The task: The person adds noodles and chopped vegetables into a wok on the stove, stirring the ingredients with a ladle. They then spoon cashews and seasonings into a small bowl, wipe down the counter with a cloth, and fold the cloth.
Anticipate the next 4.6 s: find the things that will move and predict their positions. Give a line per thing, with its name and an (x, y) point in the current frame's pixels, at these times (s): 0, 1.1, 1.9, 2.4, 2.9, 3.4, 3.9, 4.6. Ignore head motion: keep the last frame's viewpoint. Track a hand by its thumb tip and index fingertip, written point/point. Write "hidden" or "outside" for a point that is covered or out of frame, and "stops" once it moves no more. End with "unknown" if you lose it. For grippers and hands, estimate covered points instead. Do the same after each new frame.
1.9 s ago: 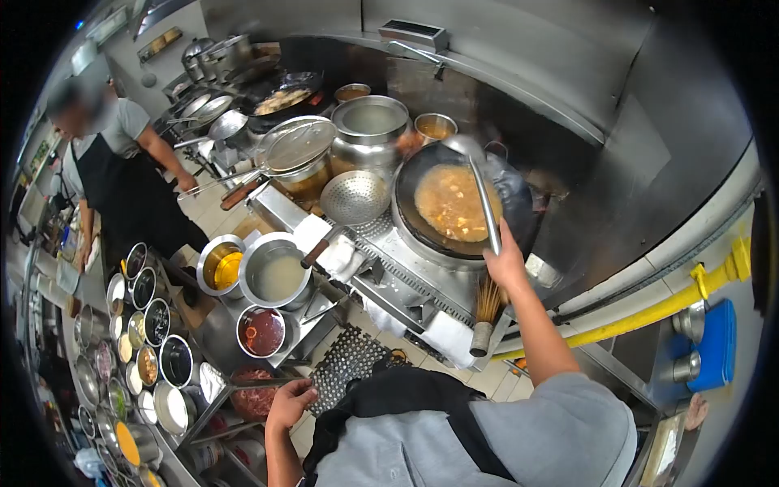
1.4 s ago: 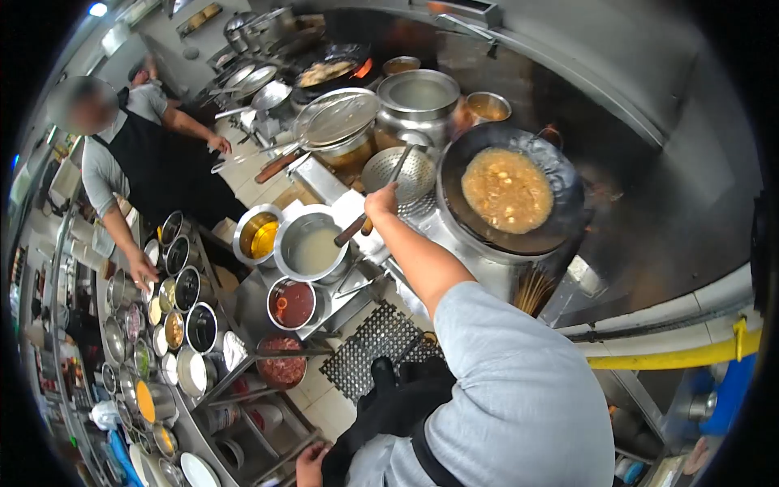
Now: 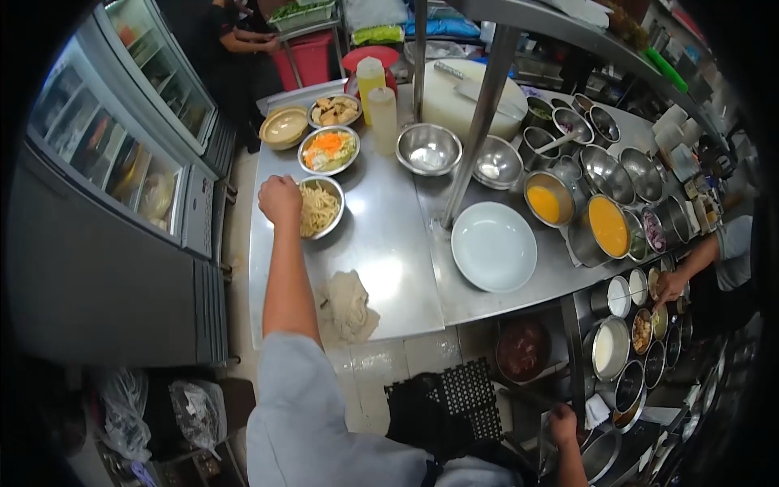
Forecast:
steel vegetable bowl: (329, 150) (477, 312) hidden hidden hidden outside (416, 207) (444, 143)
chopped cabbage and carrots: (329, 151) (466, 306) hidden outside stops
left hand: (288, 172)/(279, 179) (438, 308)/(431, 311) unknown
right hand: (552, 415)/(558, 405) (525, 433)/(575, 391) unknown

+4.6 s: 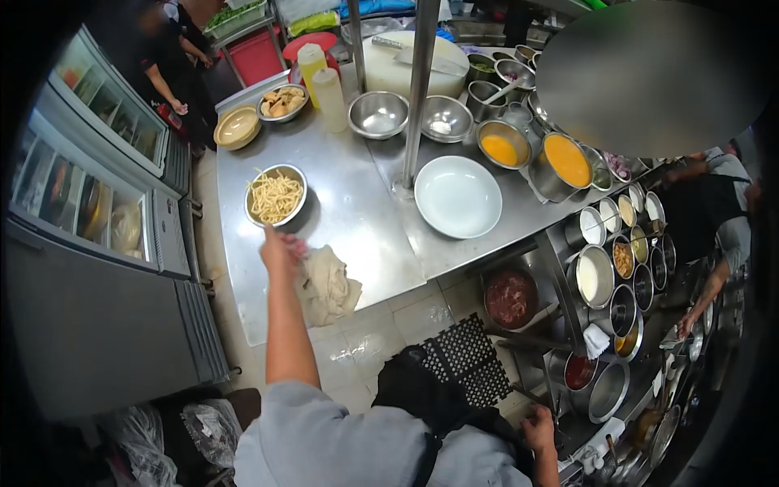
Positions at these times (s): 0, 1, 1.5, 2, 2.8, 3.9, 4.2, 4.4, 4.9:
steel noodle bowl: (276, 196) outside outside outside outside (562, 395) (551, 387) (544, 392) (543, 394)
thick yellow noodles: (275, 196) (618, 475) outside outside outside stops
left hand: (268, 225)/(287, 234) (610, 477)/(608, 475) outside outside outside (553, 384)/(550, 386) (541, 379)/(541, 380) (535, 382)/(534, 383) (534, 384)/(533, 384)
right hand: (524, 423)/(533, 410) (607, 469)/(621, 474) outside outside outside (498, 467)/(502, 478) stops

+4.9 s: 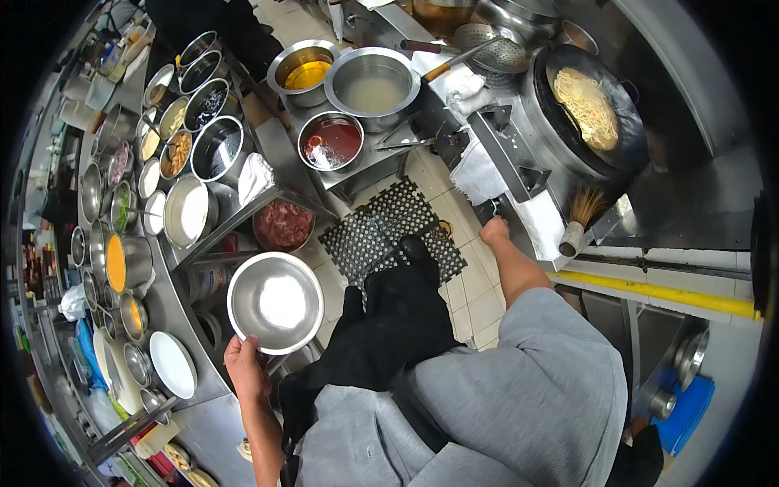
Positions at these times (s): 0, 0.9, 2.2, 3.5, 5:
steel noodle bowl: (275, 303) (275, 303) (274, 302) (269, 302) (152, 407)
left hand: (253, 336)/(257, 331) (253, 336)/(257, 331) (253, 333)/(257, 332) (244, 344)/(245, 347) (160, 428)/(163, 424)
right hand: (484, 229)/(496, 221) (484, 230)/(498, 220) (482, 234)/(499, 216) (475, 244)/(499, 218) (281, 357)/(277, 339)

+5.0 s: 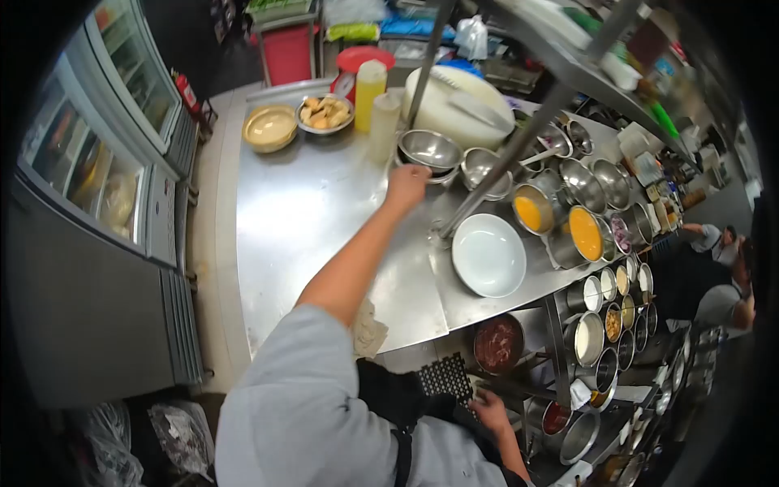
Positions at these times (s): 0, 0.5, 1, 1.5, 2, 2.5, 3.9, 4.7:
beige wiping cloth: (369, 329) (377, 263) (317, 253) (208, 256) (334, 173) (220, 244) (246, 236) (246, 236)
large white plate: (489, 254) (489, 254) (489, 254) (489, 254) (489, 254) (488, 256) (352, 298) (353, 304)
tan clay pot: (270, 128) (270, 128) (270, 128) (270, 128) (270, 128) (270, 128) (277, 179) (283, 196)
steel bowl of fried tofu: (325, 113) (325, 113) (325, 113) (325, 113) (325, 113) (325, 113) (343, 176) (351, 188)
left hand: (428, 173)/(423, 174) (405, 268)/(403, 241) (336, 262)/(331, 241) (202, 239)/(197, 239) (348, 167)/(346, 154) (217, 222)/(205, 217) (313, 194)/(317, 183) (402, 289)/(401, 262)
right hand: (470, 403)/(477, 394) (442, 338)/(450, 329) (437, 336)/(444, 328) (434, 366)/(440, 362) (430, 330)/(438, 337) (492, 293)/(484, 297) (395, 315)/(392, 318) (490, 200)/(485, 195)

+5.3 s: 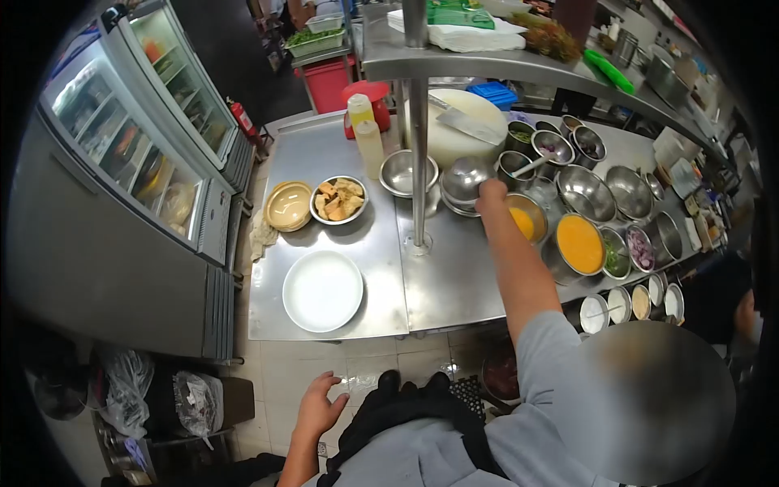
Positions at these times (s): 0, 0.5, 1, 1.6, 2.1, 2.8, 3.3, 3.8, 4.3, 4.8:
small steel mixing bowl: (467, 181) (466, 224) (464, 360) (491, 360) (584, 352) (595, 350) (596, 356) stops
metal spoon: hidden hidden hidden (595, 378) (641, 350) (620, 358) (634, 364) (623, 353) (630, 362) (628, 366)
portion of golden cashews: hidden hidden hidden hidden hidden (619, 348) (602, 358) stops
left hand: (347, 396)/(338, 381) (357, 363)/(357, 350) (439, 345)/(421, 352) (485, 342)/(470, 347) (580, 337)/(571, 344) (593, 338)/(585, 347) (594, 343)/(584, 351) (595, 340)/(588, 349) stops
right hand: (485, 201)/(486, 194) (467, 250)/(481, 248) (489, 360)/(525, 337) (605, 376)/(602, 375) (656, 345)/(650, 352) (637, 361)/(629, 360) (649, 366)/(642, 366) (639, 357)/(632, 357) (651, 368)/(644, 368) (650, 373)/(642, 372)

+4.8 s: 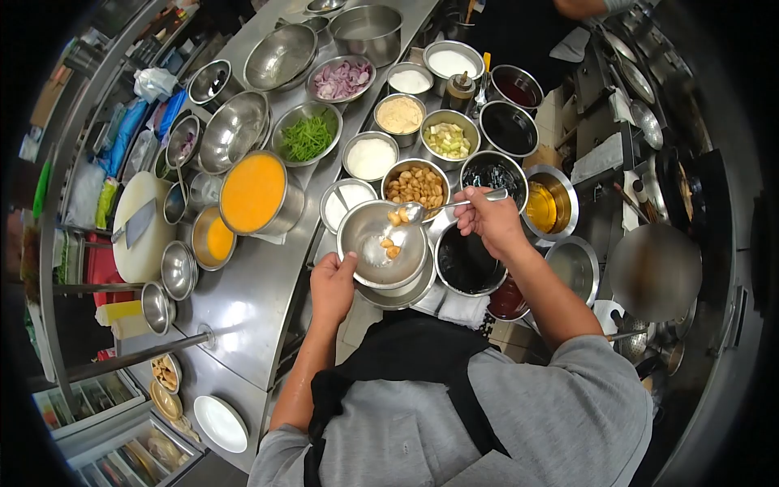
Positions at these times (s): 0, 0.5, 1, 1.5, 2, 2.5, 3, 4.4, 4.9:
tan clay pot: (167, 401) (167, 401) (167, 401) (167, 401) (167, 401) (167, 401) (167, 401) (161, 404) (149, 396)
small steel mixing bowl: (382, 245) (370, 248) (387, 221) (422, 173) (424, 168) (308, 327) (198, 406) stops
metal spoon: (438, 207) (441, 190) (441, 190) (441, 190) (441, 190) (441, 190) hidden hidden hidden
portion of golden cashews: (389, 248) (380, 252) (396, 225) (429, 182) (431, 179) (323, 332) (204, 403) stops
handful of pale green leek pieces: hidden hidden (435, 139) (449, 126) (422, 169) (311, 324) (198, 403) stops
left hand: (351, 252)/(348, 274) (335, 257)/(337, 274) (356, 227)/(360, 243) (397, 176)/(394, 192) (397, 176)/(397, 191) (272, 349)/(276, 360) (196, 428)/(203, 436) (170, 412)/(182, 412) (161, 413)/(167, 411)
right hand: (470, 190)/(458, 199) (488, 177)/(476, 169) (445, 145)/(440, 129) (447, 136)/(444, 132) (454, 122)/(452, 120) (364, 224)/(360, 219) (200, 399)/(211, 398) (170, 372)/(180, 374) (166, 369)/(175, 371)

